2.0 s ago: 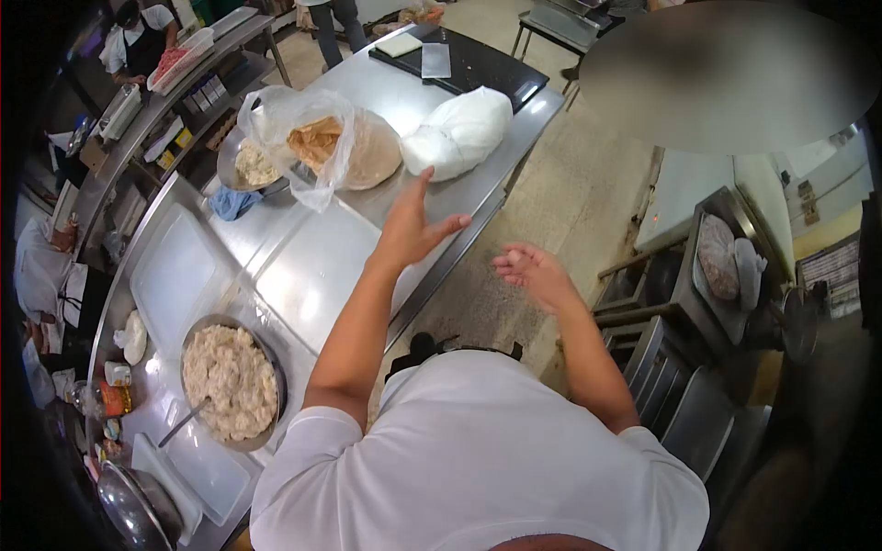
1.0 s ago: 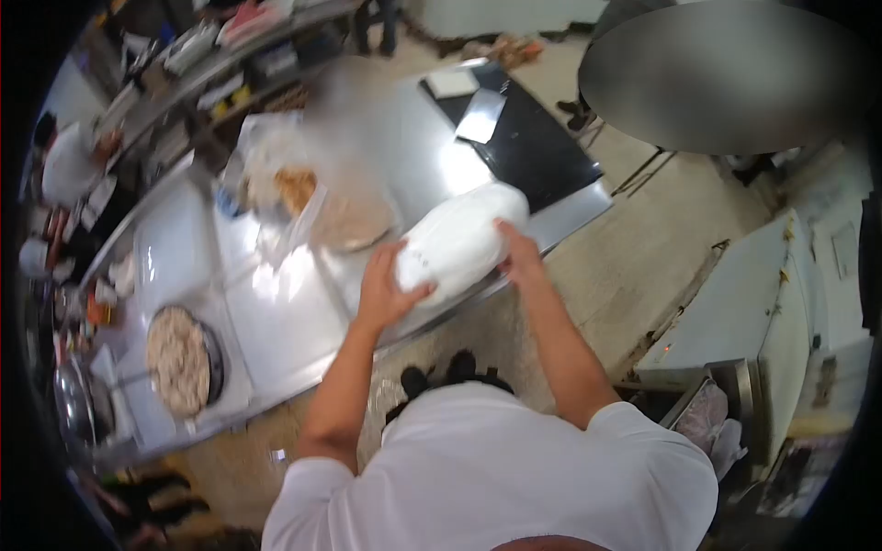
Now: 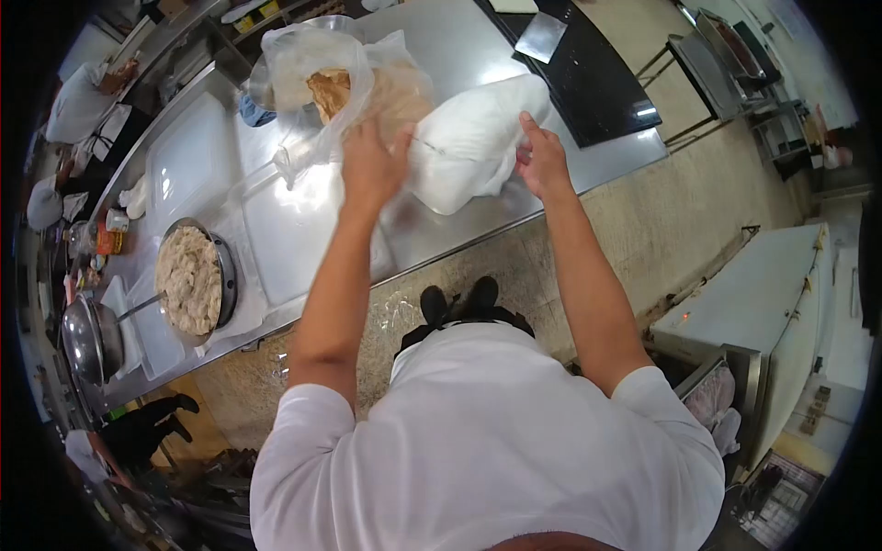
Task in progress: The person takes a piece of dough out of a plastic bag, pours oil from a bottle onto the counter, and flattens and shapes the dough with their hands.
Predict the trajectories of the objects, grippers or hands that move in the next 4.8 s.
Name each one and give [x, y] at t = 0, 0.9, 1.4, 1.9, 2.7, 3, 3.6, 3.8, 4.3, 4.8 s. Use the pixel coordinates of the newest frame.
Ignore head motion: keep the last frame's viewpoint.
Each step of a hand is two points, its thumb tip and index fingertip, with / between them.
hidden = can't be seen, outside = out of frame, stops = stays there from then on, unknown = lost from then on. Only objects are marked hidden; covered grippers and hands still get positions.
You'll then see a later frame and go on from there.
white plastic bag of dough: [475, 142] [455, 104] [493, 120] [495, 116] [519, 123] [581, 146] [567, 158] [557, 155] [551, 160] [539, 152]
left hand: [416, 136]/[377, 110] [448, 174]/[438, 118] [472, 122]/[464, 108] [465, 110]/[457, 103] [482, 127]/[465, 131] [552, 170]/[537, 166] [556, 180]/[541, 185] [551, 189]/[534, 192] [588, 192]/[575, 179] [594, 155]/[584, 149]
right hand: [526, 115]/[526, 127] [462, 97]/[472, 104] [501, 83]/[504, 96] [509, 97]/[512, 91] [631, 135]/[625, 133] [597, 154]/[587, 135] [615, 168]/[614, 158] [641, 156]/[632, 145] [552, 131]/[544, 130] [526, 113]/[511, 90]

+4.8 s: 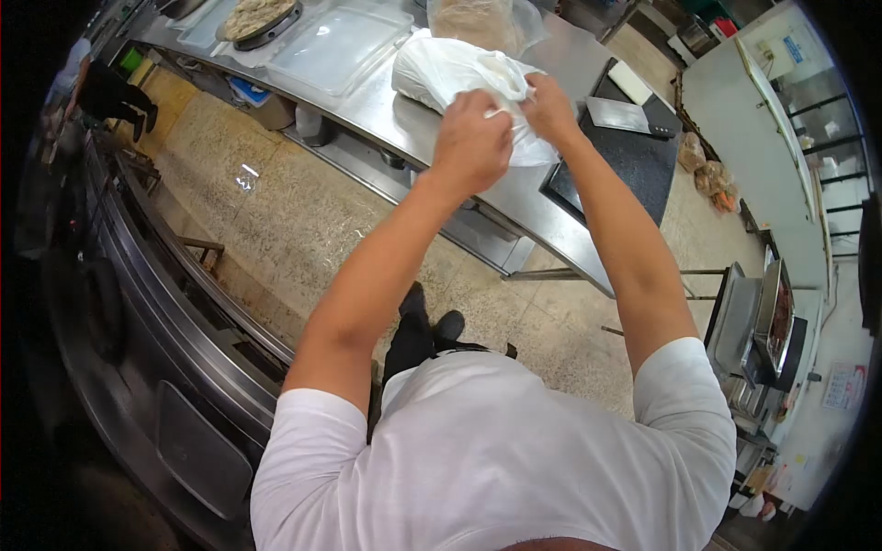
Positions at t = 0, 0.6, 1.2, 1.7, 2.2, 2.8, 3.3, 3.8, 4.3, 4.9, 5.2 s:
white plastic bag of dough: [469, 91] [481, 94] [479, 91] [477, 92] [478, 96] [480, 96] [479, 96] [477, 96] [476, 101] [482, 103] [484, 98]
piece of white dough: hidden hidden hidden hidden hidden hidden hidden hidden [533, 155] [605, 169] [597, 167]
left hand: [510, 135]/[505, 118] [494, 137]/[501, 128] [503, 134]/[518, 95] [506, 127]/[519, 104] [510, 133]/[517, 108] [509, 121]/[517, 105] [511, 118]/[518, 106] [511, 123]/[520, 106] [506, 123]/[522, 101] [503, 140]/[511, 99] [508, 192]/[525, 134]
right hand: [516, 101]/[524, 79] [504, 137]/[525, 114] [519, 131]/[530, 119] [513, 139]/[530, 127] [522, 149]/[527, 141] [528, 158]/[526, 145] [519, 162]/[530, 146] [520, 153]/[527, 148] [523, 163]/[526, 155] [643, 153]/[605, 144] [613, 146]/[598, 140]

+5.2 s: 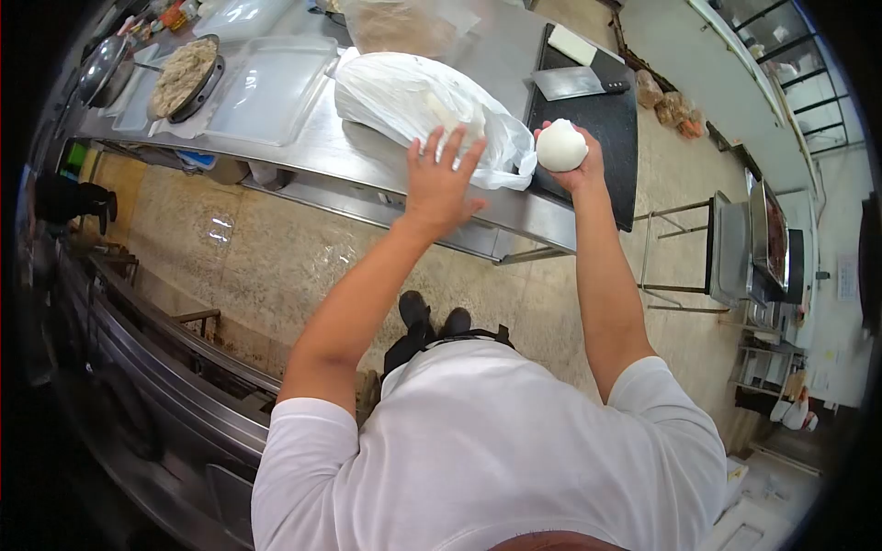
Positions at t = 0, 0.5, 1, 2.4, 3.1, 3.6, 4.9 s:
white plastic bag of dough: [430, 113] [421, 99] [427, 108] [441, 119] [434, 90] [427, 94] [395, 102]
piece of white dough: [561, 146] [540, 101] [509, 91] [556, 124] [555, 140] stops
left hand: [480, 200]/[482, 140] [482, 154]/[473, 148] [436, 106]/[435, 91] [400, 50]/[405, 48] [399, 11]/[411, 10] [414, 64]/[417, 58] [406, 97]/[410, 60]
right hand: [572, 122]/[556, 119] [544, 75]/[542, 76] [501, 59]/[503, 72] [548, 110]/[553, 99] [507, 37]/[498, 39] [475, 79]/[506, 20] [409, 92]/[409, 75]

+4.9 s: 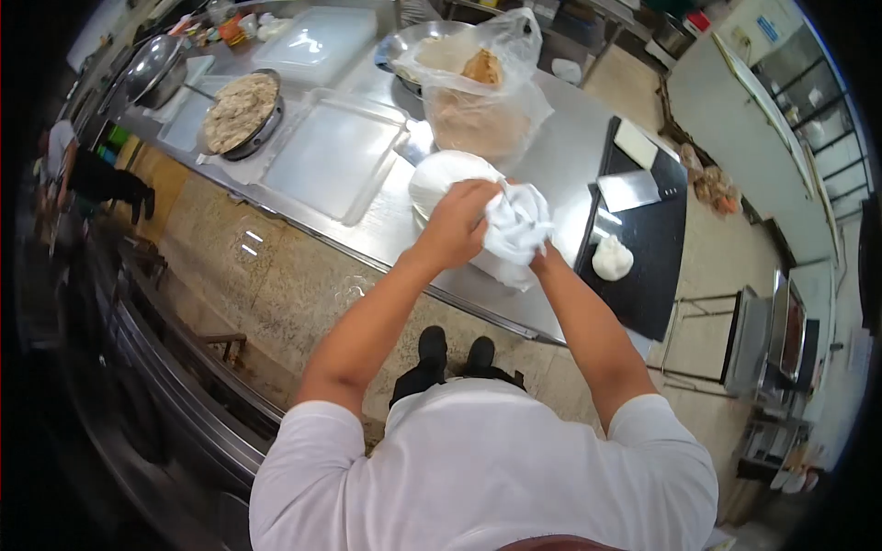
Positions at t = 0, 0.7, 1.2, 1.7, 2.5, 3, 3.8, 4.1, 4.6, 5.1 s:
white plastic bag of dough: [473, 212] [446, 246] [432, 247] [439, 237] [430, 259] [443, 256] [441, 230] [430, 212] [448, 196] [436, 175]
left hand: [490, 221]/[500, 186] [379, 238]/[373, 227] [403, 262]/[408, 256] [446, 291]/[437, 282] [401, 235]/[392, 226] [383, 284]/[394, 269] [446, 281]/[417, 232] [445, 281]/[442, 223] [455, 269]/[448, 198] [421, 233]/[439, 168]
right hand: [490, 209]/[491, 190] [444, 256]/[442, 238] [420, 249]/[427, 246] [433, 196]/[449, 191] [432, 285]/[440, 278] [422, 281]/[425, 276] [466, 198]/[467, 185] [462, 207]/[457, 203] [453, 196]/[459, 190] [447, 172]/[450, 182]

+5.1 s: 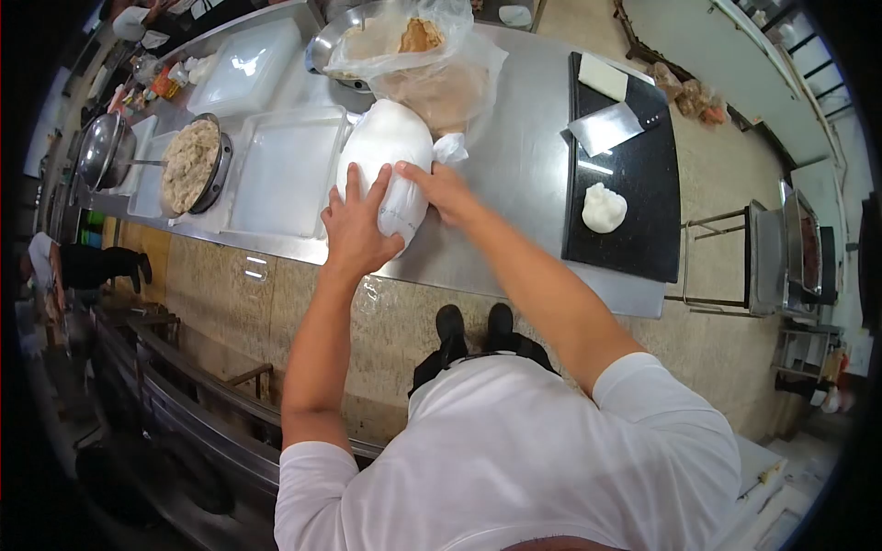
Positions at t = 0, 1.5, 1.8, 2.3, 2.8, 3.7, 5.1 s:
white plastic bag of dough: [386, 175] [361, 155] [361, 155] [361, 155] [361, 155] [369, 165] [365, 170]
piece of white dough: [604, 208] [604, 208] [604, 208] [604, 208] [604, 208] [604, 208] [505, 215]
clear plastic bag of brown sheets: [431, 72] [485, 125] [500, 130] [412, 74] [275, 60] [284, 65] [284, 65]
left hand: [388, 239]/[386, 166] [483, 128]/[476, 59] [495, 121]/[486, 112] [406, 58]/[404, 31] [282, 55]/[266, 57] [391, 201]/[372, 136] [514, 202]/[493, 171]
right hand: [399, 165]/[410, 171] [491, 112]/[488, 97] [511, 123]/[522, 92] [467, 81]/[480, 44] [417, 156]/[450, 152] [404, 146]/[442, 131] [495, 176]/[503, 157]

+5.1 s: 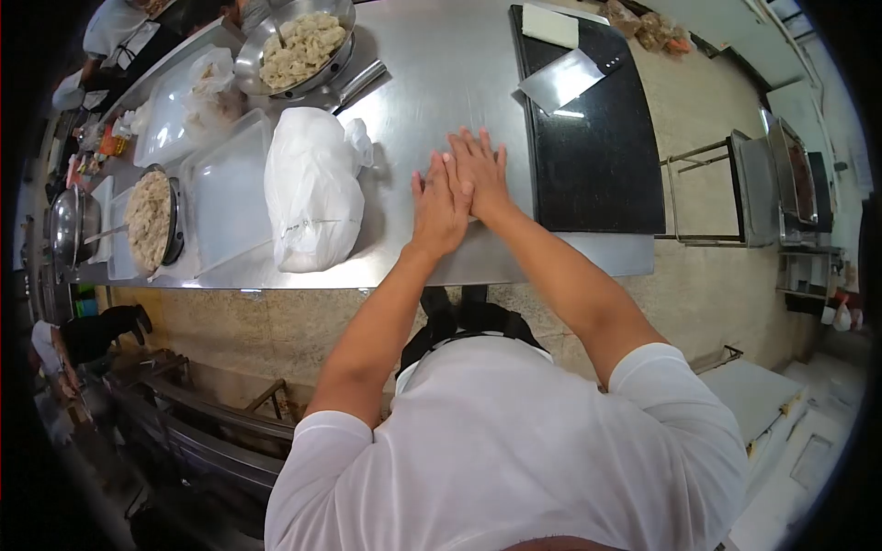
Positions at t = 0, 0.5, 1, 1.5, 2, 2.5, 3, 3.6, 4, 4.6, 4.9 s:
piece of white dough: [466, 197] [467, 185] [475, 215] [464, 176] [474, 178] [464, 180] [454, 183] [454, 183] hidden hidden hidden
left hand: [470, 185]/[442, 154] [463, 200]/[433, 161] [493, 236]/[457, 155] [488, 180]/[438, 115] [479, 211]/[441, 161] [266, 357]/[258, 340] [134, 366]/[133, 356] [72, 239]/[76, 235] [77, 172]/[81, 171] [85, 140]/[90, 136] [91, 142]/[91, 141]
right hand: [446, 159]/[452, 136] [453, 155]/[460, 139] [466, 175]/[464, 153] [452, 121]/[451, 100] [473, 171]/[479, 148] [312, 245]/[315, 220] [145, 342]/[146, 332] [85, 315]/[87, 304] [75, 306]/[84, 291] [81, 285]/[87, 275] [86, 282]/[92, 271]

